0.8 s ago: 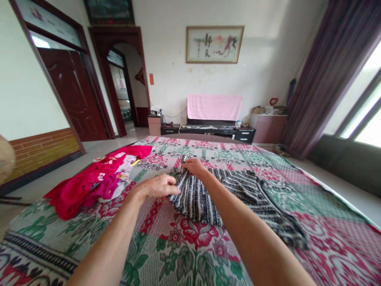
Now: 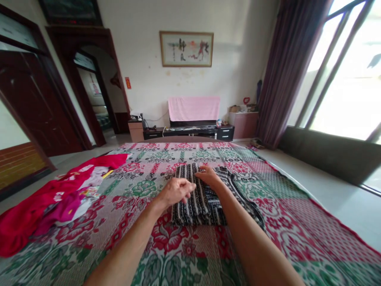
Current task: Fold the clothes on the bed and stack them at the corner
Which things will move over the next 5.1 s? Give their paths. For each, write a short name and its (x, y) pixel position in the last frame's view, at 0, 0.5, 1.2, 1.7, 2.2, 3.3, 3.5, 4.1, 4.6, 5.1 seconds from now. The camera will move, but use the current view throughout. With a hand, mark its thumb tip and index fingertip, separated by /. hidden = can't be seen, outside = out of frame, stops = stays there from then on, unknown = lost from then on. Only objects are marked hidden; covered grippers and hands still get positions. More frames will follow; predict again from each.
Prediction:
black and white striped sweater: (208, 199) (209, 199) (209, 201) (194, 201) (187, 201) (175, 201) stops
left hand: (193, 185)/(191, 192) (185, 191)/(180, 200) (183, 201)/(184, 194) (162, 190)/(162, 176) (155, 186)/(148, 194) (145, 180)/(139, 174) (147, 181)/(141, 174) (148, 200)/(157, 200) (145, 234)/(163, 209) (154, 258)/(170, 218)
right hand: (196, 174)/(197, 170) (201, 178)/(200, 170) (193, 177)/(193, 175) (190, 178)/(190, 180) (197, 170)/(200, 171) (193, 175)/(195, 179) (194, 176)/(196, 177) (210, 180)/(203, 179) (215, 190)/(204, 184) (212, 213)/(203, 200)

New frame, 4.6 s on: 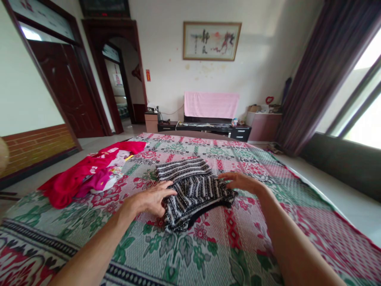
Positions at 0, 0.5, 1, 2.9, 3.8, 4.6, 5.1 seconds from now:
black and white striped sweater: (192, 191) (190, 189) (188, 183) (182, 170) (185, 173) (188, 177) (188, 177)
left hand: (161, 214)/(177, 196) (169, 234)/(183, 203) (172, 205)/(180, 204) (157, 166)/(156, 170) (164, 164)/(163, 166) (175, 170)/(173, 165) (173, 172)/(173, 166)
right hand: (228, 187)/(217, 180) (224, 206)/(215, 194) (221, 190)/(215, 191) (200, 164)/(203, 164) (204, 164)/(203, 170) (201, 166)/(195, 169) (201, 172)/(197, 173)

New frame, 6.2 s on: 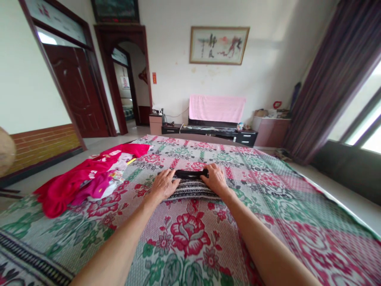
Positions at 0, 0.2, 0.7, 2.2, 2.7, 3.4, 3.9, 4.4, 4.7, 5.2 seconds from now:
black and white striped sweater: (192, 185) (195, 184) (190, 183) (216, 183) (262, 190) (294, 195) (304, 200) (301, 196) stops
left hand: (177, 179)/(176, 172) (177, 179)/(176, 171) (153, 176)/(155, 179) (194, 178)/(191, 185) (245, 183)/(244, 189) (277, 191)/(274, 186) (285, 200)/(274, 185) (226, 201)/(225, 194) (187, 193)/(188, 187) (167, 188)/(166, 183)
right hand: (203, 174)/(203, 169) (220, 172)/(217, 169) (228, 181)/(224, 178) (249, 184)/(245, 185) (308, 195)/(304, 193) (354, 200)/(359, 196) (300, 193)/(295, 192) (300, 196)/(291, 185) (235, 194)/(227, 188) (197, 191)/(191, 188)

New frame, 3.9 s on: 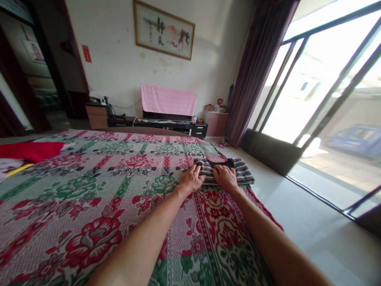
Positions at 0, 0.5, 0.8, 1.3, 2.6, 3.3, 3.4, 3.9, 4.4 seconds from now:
red shirt with white lettering: (27, 151) (27, 151) (27, 151) (27, 151) outside outside outside (11, 202) (60, 193)
left hand: (204, 176)/(199, 166) (156, 190)/(158, 182) (112, 192)/(115, 185) (80, 194)/(83, 186) outside (71, 200)/(73, 200) (69, 197)/(70, 195) (15, 209)/(14, 206) (39, 198)/(45, 201)
right hand: (213, 168)/(212, 168) (212, 170)/(208, 163) (162, 181)/(156, 176) (123, 187)/(118, 185) (123, 182)/(119, 187) (122, 182)/(120, 186) (122, 182)/(119, 185) (70, 217)/(54, 203) (113, 185)/(108, 180)

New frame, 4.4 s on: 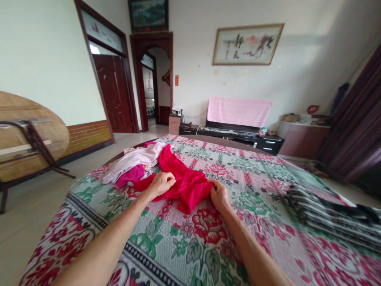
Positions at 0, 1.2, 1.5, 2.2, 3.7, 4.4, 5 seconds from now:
red shirt with white lettering: (183, 181) (194, 182) (201, 182) (198, 182) (203, 182) (204, 182) (209, 176)
left hand: (173, 180)/(174, 182) (173, 185)/(174, 182) (172, 184)/(173, 180) (163, 174)/(163, 175) (164, 170)/(164, 167) (175, 180)/(177, 167) (188, 165)/(189, 165)
right hand: (211, 187)/(206, 181) (234, 178)/(229, 178) unknown

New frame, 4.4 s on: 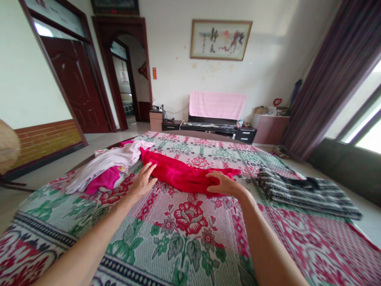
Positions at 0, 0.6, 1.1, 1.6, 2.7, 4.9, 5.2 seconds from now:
red shirt with white lettering: (185, 176) (189, 169) (192, 172) (184, 184) (195, 187) (190, 180) (193, 161)
left hand: (155, 178)/(157, 165) (169, 161)/(170, 161) (179, 177)/(181, 178) (158, 176)/(165, 173) (162, 170)/(165, 169) (168, 155)/(169, 154) (170, 158)/(168, 147)
right hand: (210, 188)/(206, 178) (219, 172)/(217, 173) (229, 170)/(225, 169) (206, 175)/(203, 175) (226, 175)/(231, 182) (223, 162)/(223, 162) (216, 158)/(219, 148)

